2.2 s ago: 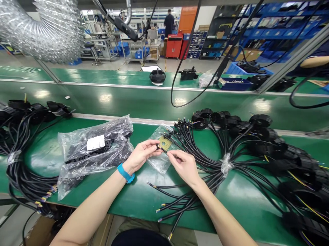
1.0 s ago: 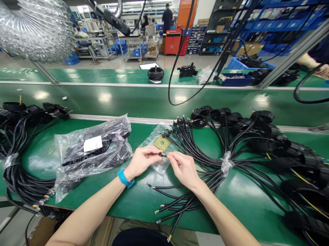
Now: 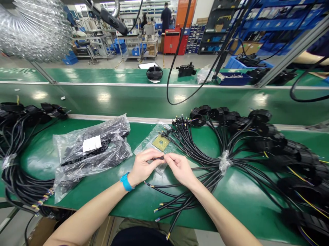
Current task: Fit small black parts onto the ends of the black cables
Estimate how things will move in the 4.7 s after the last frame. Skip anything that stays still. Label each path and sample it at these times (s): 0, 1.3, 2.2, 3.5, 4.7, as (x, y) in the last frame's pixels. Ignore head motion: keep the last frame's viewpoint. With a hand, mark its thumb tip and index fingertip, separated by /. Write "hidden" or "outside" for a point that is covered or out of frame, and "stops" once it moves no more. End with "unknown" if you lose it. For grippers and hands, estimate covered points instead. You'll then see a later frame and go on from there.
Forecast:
black cable: (170, 160) (168, 158) (172, 147) hidden hidden
small black plastic part: (161, 158) (160, 154) (167, 142) hidden hidden
small black plastic part: hidden hidden hidden (121, 129) (154, 148)
left hand: (163, 162)/(165, 157) (163, 161)/(162, 149) (127, 133)/(125, 136) (121, 132)/(121, 127) (153, 150)/(158, 145)
right hand: (165, 157)/(165, 164) (165, 158)/(162, 156) (171, 148)/(168, 141) (171, 150)/(167, 142) (170, 155)/(168, 156)

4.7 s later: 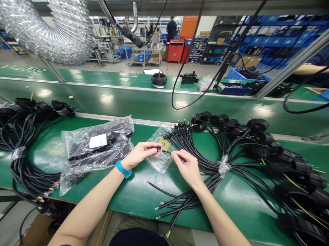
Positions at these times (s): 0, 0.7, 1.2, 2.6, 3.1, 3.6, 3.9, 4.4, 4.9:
black cable: (172, 154) (169, 158) (172, 161) (173, 164) (171, 161) (175, 154) (182, 135) hidden hidden
small black plastic part: (158, 148) (161, 152) (164, 158) (166, 161) (165, 158) (170, 151) hidden hidden hidden
left hand: (158, 150)/(162, 146) (162, 155)/(163, 152) (165, 162)/(166, 158) (167, 164)/(169, 161) (166, 162)/(166, 156) (154, 148)/(154, 139) (116, 136)/(118, 139) (117, 138)/(119, 139) (119, 138)/(117, 136)
right hand: (173, 155)/(171, 156) (171, 160)/(169, 155) (171, 162)/(169, 165) (168, 162)/(167, 167) (168, 162)/(167, 159) (172, 155)/(171, 152) (179, 134)/(183, 132) (171, 195)/(173, 186) (177, 185)/(172, 182)

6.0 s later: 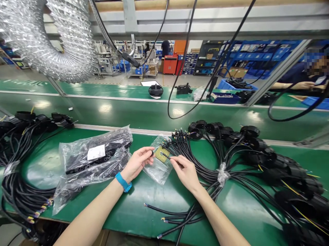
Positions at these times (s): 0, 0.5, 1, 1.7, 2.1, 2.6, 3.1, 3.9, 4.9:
black cable: (172, 159) (169, 164) (167, 164) (169, 167) (172, 169) (173, 168) (171, 169) (173, 172) (172, 173)
small black plastic part: (152, 153) (157, 157) (159, 160) (161, 164) (163, 169) (164, 166) (163, 166) (165, 169) (165, 170)
left hand: (152, 152)/(155, 149) (154, 155)/(159, 151) (159, 161)/(159, 156) (160, 166)/(163, 161) (164, 171)/(166, 168) (162, 168)/(164, 160) (163, 169)/(165, 163) (164, 171)/(167, 168) (163, 172)/(167, 159)
right hand: (172, 162)/(169, 160) (170, 166)/(167, 166) (170, 169)/(167, 162) (170, 170)/(168, 167) (171, 170)/(169, 170) (172, 169)/(171, 169) (171, 171)/(169, 169) (166, 169)/(164, 174) (167, 170)/(165, 175)

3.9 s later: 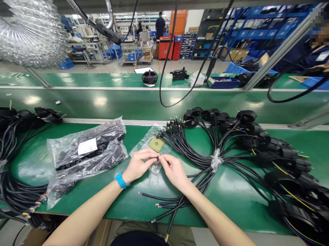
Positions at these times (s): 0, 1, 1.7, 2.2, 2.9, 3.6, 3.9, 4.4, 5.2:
black cable: (167, 161) (165, 161) (164, 160) (170, 151) (175, 142) hidden hidden hidden hidden
black cable: (173, 220) (173, 220) (173, 220) (173, 220) (173, 220) (173, 220) (175, 211) (166, 170) (163, 150)
small black plastic part: (158, 158) (158, 159) (158, 156) (163, 146) hidden hidden hidden hidden hidden
small black plastic part: hidden hidden hidden hidden hidden hidden hidden (115, 131) (125, 134)
left hand: (157, 160)/(161, 157) (156, 161)/(160, 148) (157, 160)/(159, 154) (130, 137)/(129, 138) (118, 138)/(114, 141) (117, 135)/(115, 132) (115, 133)/(116, 127) (117, 131)/(116, 129) (128, 135)/(129, 133)
right hand: (160, 158)/(158, 163) (160, 159)/(159, 164) (161, 161)/(159, 158) (166, 152)/(165, 149) (169, 143)/(172, 137) (169, 199)/(172, 194) (187, 192)/(189, 191) (168, 173)/(168, 172) (165, 153)/(161, 147)

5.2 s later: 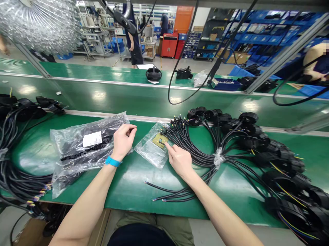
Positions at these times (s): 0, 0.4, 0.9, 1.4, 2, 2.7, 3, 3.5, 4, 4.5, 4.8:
black cable: (169, 147) (168, 146) (167, 149) (168, 151) (167, 151) (168, 153) (169, 157) (168, 157) (168, 160) (170, 162) (169, 162)
small black plastic part: (132, 129) (147, 137) (153, 140) (155, 141) (156, 142) (159, 148) (158, 151) (157, 152) (158, 155) (159, 158) (161, 158)
left hand: (135, 130)/(136, 128) (148, 136)/(149, 133) (153, 141)/(156, 137) (154, 141)/(154, 138) (155, 142)/(159, 137) (158, 150)/(159, 145) (158, 154)/(160, 148) (160, 154)/(156, 147) (161, 158)/(158, 150) (161, 161)/(159, 154) (161, 162)/(161, 154)
right hand: (170, 150)/(166, 144) (169, 150)/(167, 145) (170, 153)/(167, 147) (169, 154)/(166, 149) (168, 155)/(165, 151) (169, 157)/(168, 151) (168, 160)/(170, 157) (167, 160)/(169, 155) (169, 161)/(168, 162) (169, 161)/(167, 167) (166, 162)/(164, 168)

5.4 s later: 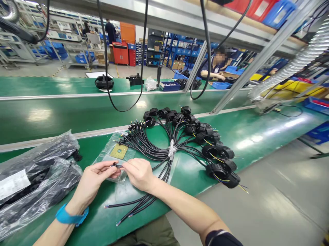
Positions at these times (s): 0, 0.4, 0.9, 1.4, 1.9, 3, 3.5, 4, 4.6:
black cable: (124, 167) (126, 170) (125, 165) (125, 164) (127, 166) (128, 165) (125, 162) (131, 137) hidden
small black plastic part: (115, 165) (119, 169) (118, 166) (119, 162) (122, 165) (122, 165) (118, 161) hidden hidden
left hand: (116, 168)/(116, 161) (120, 174)/(120, 167) (120, 168)/(122, 163) (118, 165)/(118, 159) (121, 170)/(123, 164) (122, 170)/(125, 163) (118, 166)/(120, 151) (79, 156)/(74, 157) (79, 154)/(79, 155)
right hand: (124, 169)/(124, 167) (124, 170)/(123, 174) (121, 166)/(121, 171) (124, 166)/(121, 165) (124, 169)/(125, 174) (123, 166)/(124, 175) (123, 164)/(122, 166) (125, 138)/(126, 135) (121, 211)/(125, 198)

